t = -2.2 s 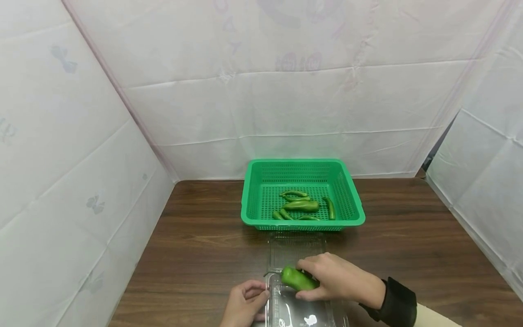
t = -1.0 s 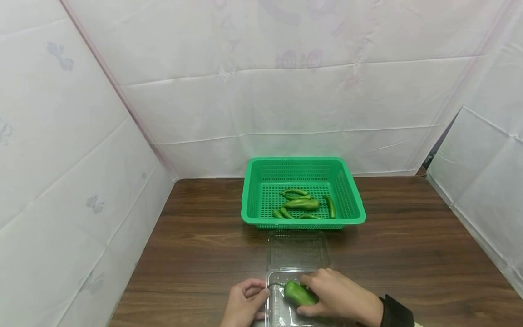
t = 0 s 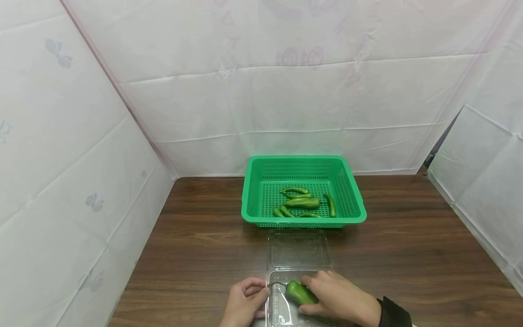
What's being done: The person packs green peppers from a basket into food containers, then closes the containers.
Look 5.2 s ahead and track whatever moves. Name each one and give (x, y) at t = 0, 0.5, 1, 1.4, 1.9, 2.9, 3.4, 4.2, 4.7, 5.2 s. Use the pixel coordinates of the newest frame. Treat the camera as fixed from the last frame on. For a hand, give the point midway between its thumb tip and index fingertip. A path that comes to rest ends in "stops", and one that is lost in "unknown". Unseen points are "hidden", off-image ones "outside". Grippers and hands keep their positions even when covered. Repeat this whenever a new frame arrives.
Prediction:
large plump green pepper: (305, 295) (305, 296) (305, 296) (305, 296) (305, 296) (307, 301) (311, 305) stops
left hand: (263, 291) (263, 291) (263, 291) (263, 291) (263, 291) (263, 289) (256, 282) (244, 261) (239, 241) (237, 229)
right hand: (293, 304) (293, 303) (294, 304) (294, 305) (294, 305) (296, 306) (298, 305) (295, 285) (293, 265) (294, 244)

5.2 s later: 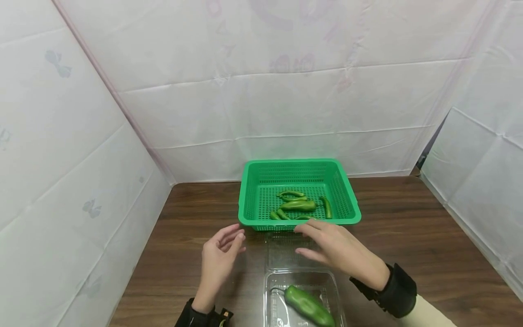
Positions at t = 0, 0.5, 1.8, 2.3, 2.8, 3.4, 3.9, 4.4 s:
left hand: (234, 232) (233, 226) (236, 214) (237, 212) stops
right hand: (290, 245) (290, 231) (306, 199) (307, 193) (309, 192) (310, 193) stops

